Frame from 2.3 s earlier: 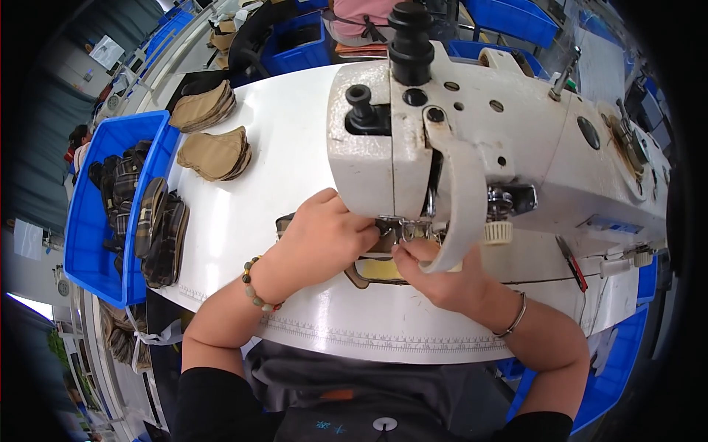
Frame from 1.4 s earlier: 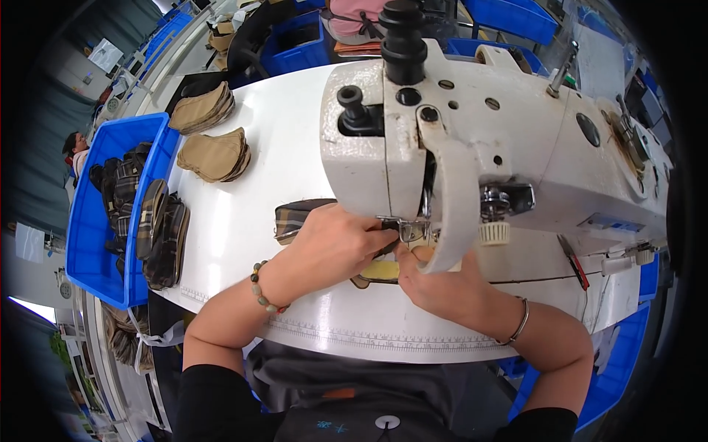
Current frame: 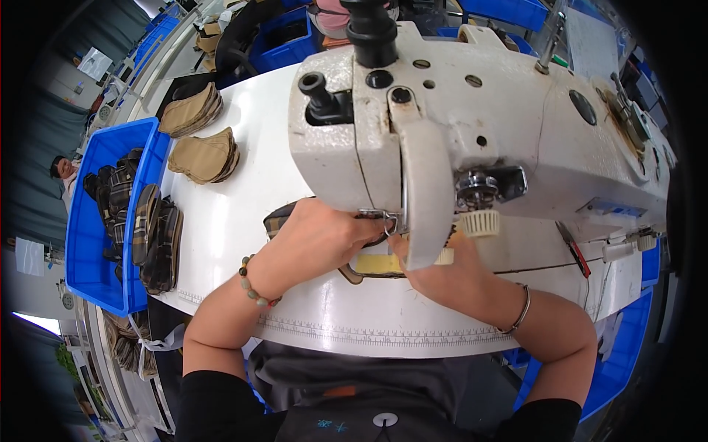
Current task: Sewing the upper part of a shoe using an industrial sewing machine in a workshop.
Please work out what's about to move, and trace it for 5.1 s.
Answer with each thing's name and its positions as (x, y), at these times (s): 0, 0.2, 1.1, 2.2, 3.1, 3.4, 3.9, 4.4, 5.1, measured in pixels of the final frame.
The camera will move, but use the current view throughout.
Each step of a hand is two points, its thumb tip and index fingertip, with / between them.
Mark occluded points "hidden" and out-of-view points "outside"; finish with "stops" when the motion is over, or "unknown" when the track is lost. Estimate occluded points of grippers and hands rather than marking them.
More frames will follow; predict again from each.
plaid shoe upper with tan lining: (321, 230) (324, 236) (338, 272) (348, 275) (357, 283) (360, 281) (359, 277) (364, 269) (366, 257)
left hand: (365, 235)/(380, 225) (375, 233)/(383, 222) (374, 236)/(381, 225) (375, 233)/(386, 223) (381, 237)/(387, 226) (377, 239)/(375, 234) (362, 247)/(370, 236) (367, 273)/(378, 257) (374, 279)/(393, 255)
right hand: (406, 255)/(396, 239) (400, 249)/(401, 243) (411, 258)/(394, 240) (403, 256)/(401, 250) (398, 287)/(388, 261) (393, 293)/(395, 260) (387, 298)/(388, 265) (401, 303)/(399, 287) (405, 300)/(401, 284)

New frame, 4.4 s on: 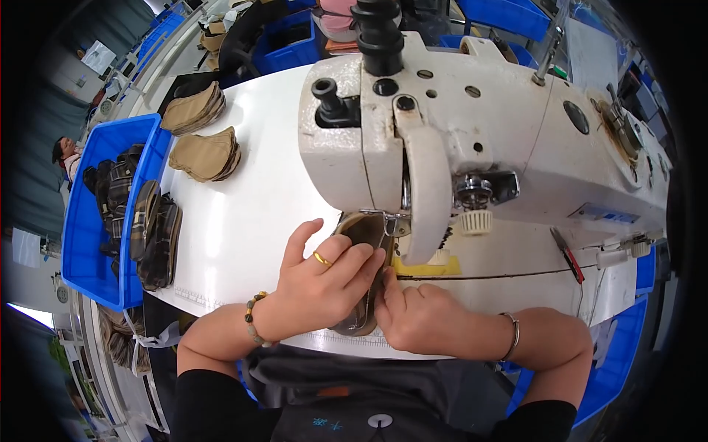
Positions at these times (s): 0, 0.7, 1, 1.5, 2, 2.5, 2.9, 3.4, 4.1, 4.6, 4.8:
plaid shoe upper with tan lining: (361, 271) (363, 259) (360, 256) (361, 256) (362, 237) (362, 226) (351, 228) (342, 224) (344, 215) stops
left hand: (363, 275)/(375, 258) (370, 281)/(390, 258) (371, 289)/(382, 270) (374, 291)/(385, 273) (380, 265)/(388, 248) (371, 265)/(389, 242) (360, 276)/(374, 263) (373, 285)/(382, 268) (368, 252)/(376, 239) (363, 247)/(377, 238) (366, 246)/(380, 237)
right hand: (396, 305)/(395, 289) (400, 302)/(397, 287) (400, 312)/(400, 299) (393, 321)/(395, 308) (399, 296)/(398, 280) (404, 280)/(401, 264) (399, 303)/(398, 287) (394, 312)/(394, 295) (400, 281)/(389, 256) stops

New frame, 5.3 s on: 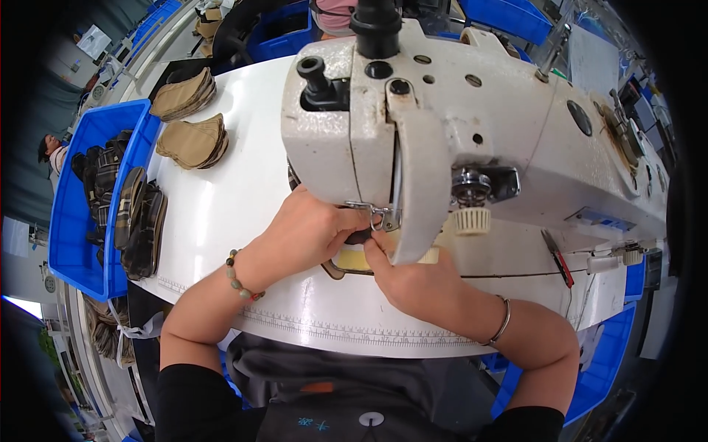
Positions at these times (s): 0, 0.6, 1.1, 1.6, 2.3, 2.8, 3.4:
plaid shoe upper with tan lining: (330, 206) (315, 200) (315, 197) (314, 193) (311, 199) (305, 202) (298, 205)
left hand: (355, 227)/(373, 218) (353, 230)/(368, 220) (352, 249)/(361, 227) (348, 236)/(360, 219) (351, 243)/(365, 229) (349, 243)/(361, 231) (344, 244)/(362, 230)
right hand: (390, 266)/(379, 247) (388, 257)/(378, 243) (391, 248)/(397, 247) (403, 240)/(390, 225) (387, 247)/(397, 247) (392, 263)/(386, 251) (393, 271)/(399, 273)

